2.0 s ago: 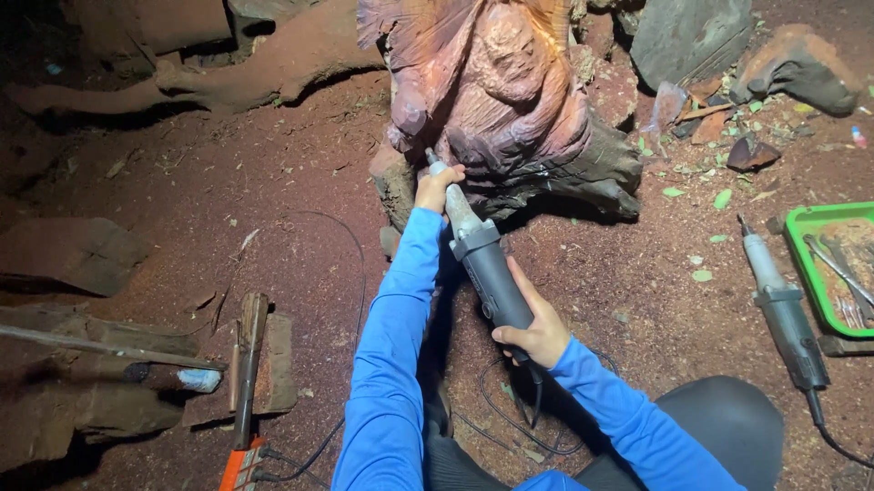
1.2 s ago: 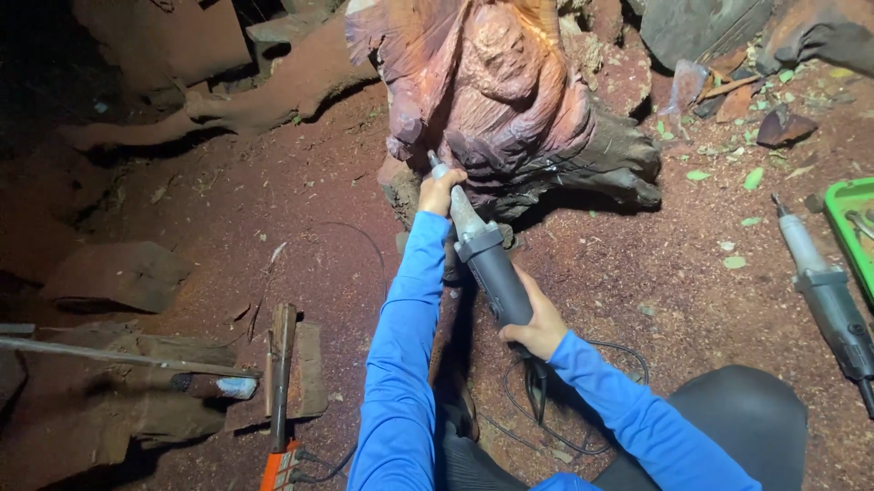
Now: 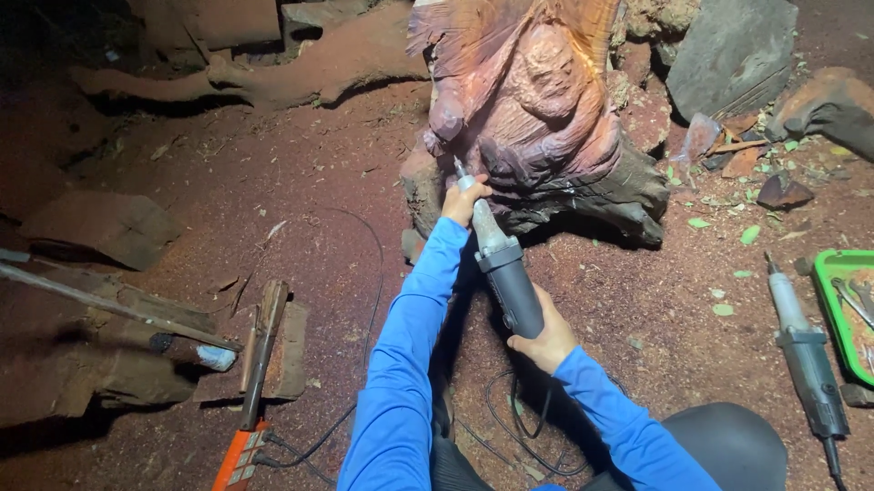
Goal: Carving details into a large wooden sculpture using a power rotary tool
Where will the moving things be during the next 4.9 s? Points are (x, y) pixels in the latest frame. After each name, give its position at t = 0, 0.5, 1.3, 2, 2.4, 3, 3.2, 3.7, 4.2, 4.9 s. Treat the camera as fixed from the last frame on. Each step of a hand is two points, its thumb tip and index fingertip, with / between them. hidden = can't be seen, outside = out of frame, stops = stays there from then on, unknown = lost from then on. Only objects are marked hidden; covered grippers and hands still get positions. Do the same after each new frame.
left hand: (487, 187)/(481, 173) (485, 190)/(479, 174) (497, 183)/(487, 175) (494, 187)/(487, 176) (495, 185)/(487, 177) (505, 199)/(502, 195) (500, 190)/(486, 192) (505, 188)/(486, 193) (504, 189)/(484, 193) (505, 192)/(491, 195)
right hand: (501, 338)/(523, 278) (504, 342)/(525, 282) (512, 337)/(528, 280) (513, 337)/(530, 279) (512, 336)/(529, 277) (515, 350)/(533, 295) (515, 337)/(525, 285) (513, 335)/(519, 287) (512, 335)/(518, 285) (506, 341)/(514, 296)

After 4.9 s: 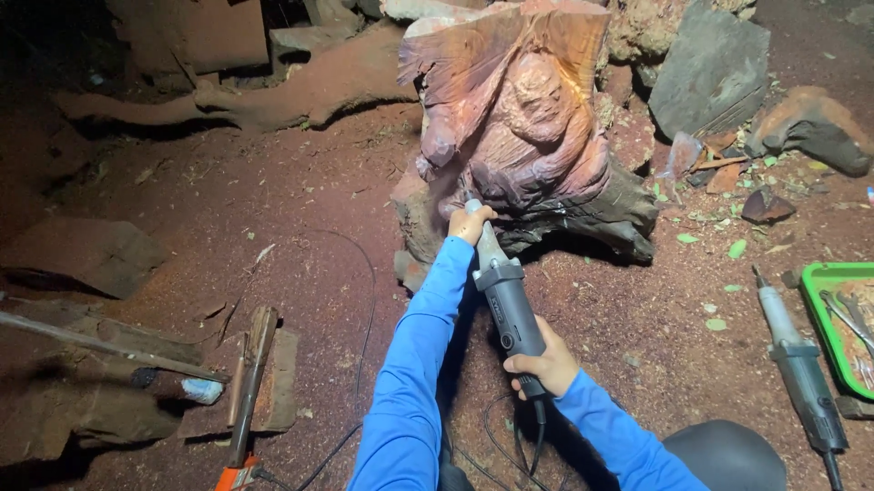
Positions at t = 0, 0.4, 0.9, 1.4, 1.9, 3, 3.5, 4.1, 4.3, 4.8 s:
gray power rotary tool: (503, 288) (498, 286) (488, 285) (502, 300) (578, 265) (598, 206) (581, 232) (575, 249) (567, 247) (560, 248)
left hand: (496, 213)/(482, 215) (496, 210)/(488, 215) (490, 211)/(490, 211) (494, 227)/(501, 217) (547, 189)/(546, 196) (533, 161)/(536, 165) (538, 165)/(531, 170) (548, 170)/(539, 175) (550, 164)/(531, 171) (534, 177)/(531, 175)
right hand: (503, 368)/(509, 320) (493, 365)/(501, 320) (479, 361)/(492, 323) (504, 382)/(520, 326) (602, 347)/(610, 280) (677, 274)/(643, 206) (619, 317)/(617, 246) (599, 329)/(605, 264) (592, 329)/(599, 265) (579, 327)/(590, 263)

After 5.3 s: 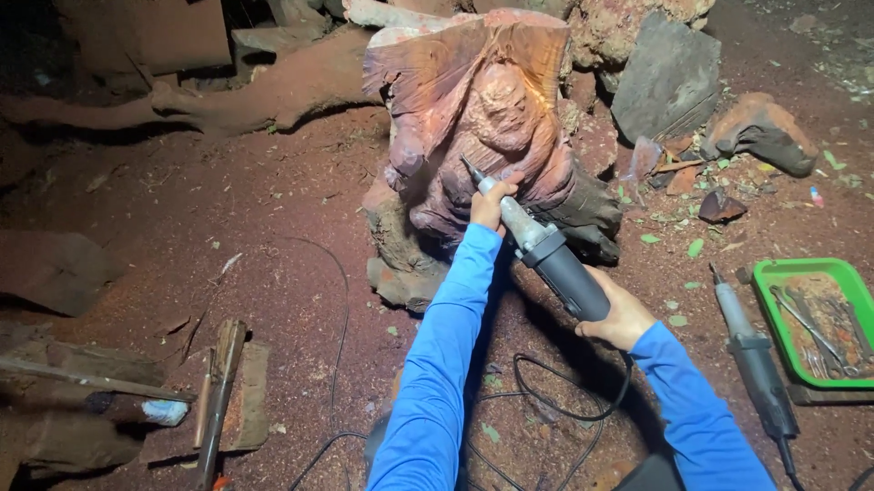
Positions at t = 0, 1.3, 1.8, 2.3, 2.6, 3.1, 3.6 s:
right hand: (568, 327)/(574, 264) (579, 321)/(578, 256) (567, 328)/(570, 266) (558, 326)/(564, 262) (552, 326)/(561, 263) (549, 331)/(558, 270) (552, 333)/(560, 273)

